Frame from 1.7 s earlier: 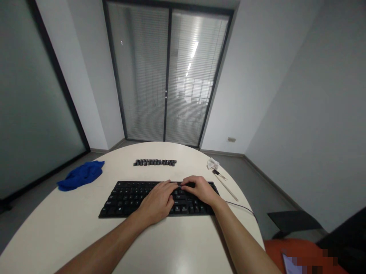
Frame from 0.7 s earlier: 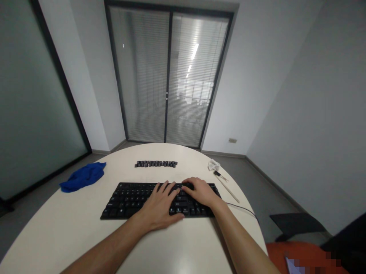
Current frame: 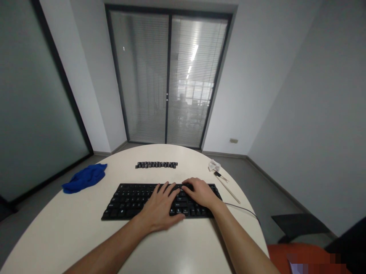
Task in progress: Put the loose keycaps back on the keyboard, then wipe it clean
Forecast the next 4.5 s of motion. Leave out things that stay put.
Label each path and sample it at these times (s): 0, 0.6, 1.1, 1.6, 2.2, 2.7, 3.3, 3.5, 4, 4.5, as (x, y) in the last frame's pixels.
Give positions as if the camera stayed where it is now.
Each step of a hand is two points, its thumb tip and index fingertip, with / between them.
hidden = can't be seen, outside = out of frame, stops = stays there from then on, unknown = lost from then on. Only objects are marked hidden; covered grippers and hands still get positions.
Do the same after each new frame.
black keycap: (175, 167) (175, 167) (175, 167) (175, 167) (175, 167) (176, 170) (174, 183) (174, 184) stops
left hand: (182, 216)/(181, 190) (183, 210)/(181, 188) (187, 209)/(182, 187) (174, 174)/(175, 170) (175, 167)/(177, 167) (175, 170)/(177, 172) (173, 185)/(176, 183) (173, 186)/(176, 183) stops

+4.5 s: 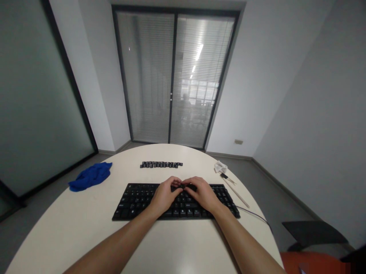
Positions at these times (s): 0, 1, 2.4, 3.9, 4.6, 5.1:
left hand: (181, 189)/(181, 183) (178, 188)/(183, 186) (179, 189)/(183, 187) (176, 189)/(183, 188) (180, 197)/(186, 195) (180, 199)/(186, 197)
right hand: (186, 188)/(182, 184) (186, 187)/(182, 185) (186, 190)/(183, 187) (186, 190)/(184, 189) (189, 194)/(183, 193) (189, 196)/(184, 196)

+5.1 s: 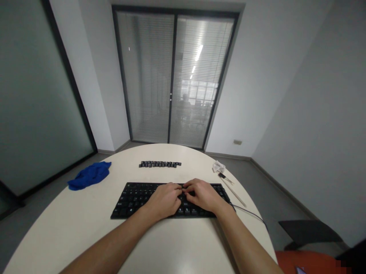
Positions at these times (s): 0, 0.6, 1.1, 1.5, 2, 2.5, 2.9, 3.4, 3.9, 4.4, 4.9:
black keycap: (175, 166) (175, 166) (175, 166) (175, 166) (175, 166) (176, 166) (177, 166) (178, 177) (178, 181) (181, 184) (182, 185)
left hand: (178, 198)/(184, 196) (178, 197)/(183, 195) (184, 204)/(188, 192) (182, 195)/(186, 187) (173, 177)/(176, 173) (176, 165)/(177, 165) (177, 166)/(179, 169) (177, 178)/(180, 176) (177, 184)/(179, 182) (179, 186)/(181, 184) (180, 188)/(182, 185)
right hand: (187, 194)/(182, 195) (188, 189)/(184, 190) (187, 188)/(184, 186) (187, 188)/(184, 186) (187, 187)/(185, 187) (187, 185)/(186, 188) (187, 184)/(186, 188) (186, 185)/(185, 187) (185, 186)/(182, 183) (188, 186)/(184, 185) (188, 186)/(183, 186)

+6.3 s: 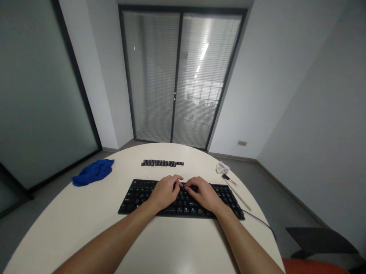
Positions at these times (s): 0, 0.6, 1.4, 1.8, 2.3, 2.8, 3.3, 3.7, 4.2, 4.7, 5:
left hand: (178, 183)/(183, 180) (178, 187)/(183, 187) (178, 191)/(183, 191) (178, 190)/(184, 189) (179, 189)/(185, 188) (178, 185)/(181, 184) (176, 184)/(179, 181) (172, 173)/(173, 170) (175, 167)/(177, 166) (175, 165)/(178, 167) (176, 169)/(179, 169)
right hand: (187, 188)/(186, 189) (188, 192)/(183, 192) (188, 195)/(183, 194) (189, 192)/(184, 190) (189, 192)/(185, 190) (188, 192)/(186, 190) (188, 191)/(184, 187) (188, 190)/(184, 181) (189, 190)/(184, 182) (188, 190)/(184, 189) (188, 190)/(184, 188)

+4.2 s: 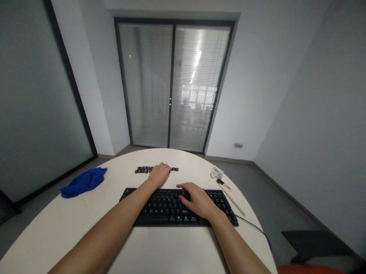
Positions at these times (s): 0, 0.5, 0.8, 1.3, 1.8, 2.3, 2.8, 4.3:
black keycap: (169, 172) (169, 172) (171, 176) (168, 188) (171, 191) (173, 191) (174, 192) (171, 195)
left hand: (169, 173)/(171, 172) (169, 171)/(172, 173) (170, 176)/(173, 175) (167, 189)/(171, 186) (170, 193)/(173, 190) (170, 194)/(174, 192) (170, 195)/(175, 193) (163, 197)/(171, 195)
right hand: (182, 197)/(177, 188) (181, 197)/(177, 196) (181, 197)/(178, 195) (181, 197)/(177, 194) (181, 196)/(177, 195) (181, 196)/(176, 195) (180, 197)/(175, 196) (177, 203)/(171, 200)

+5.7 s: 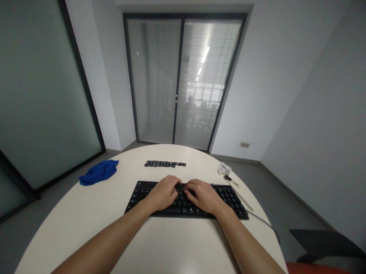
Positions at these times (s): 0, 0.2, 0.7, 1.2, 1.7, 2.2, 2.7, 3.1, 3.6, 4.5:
black keycap: (174, 166) (174, 166) (174, 166) (175, 166) (176, 166) (178, 174) (174, 182) (176, 185) stops
left hand: (175, 189)/(182, 187) (175, 186)/(180, 183) (171, 176)/(172, 174) (173, 167)/(175, 165) (176, 166)/(176, 168) (176, 175)/(179, 176) (174, 183)/(176, 182) (176, 187)/(179, 185) stops
right hand: (186, 191)/(184, 193) (187, 192)/(184, 192) (187, 192)/(184, 193) (187, 192)/(185, 193) (187, 192)/(185, 192) (187, 192)/(185, 193) (187, 191)/(185, 192) (187, 191)/(185, 192) (186, 191)/(184, 192) (185, 194)/(177, 189)

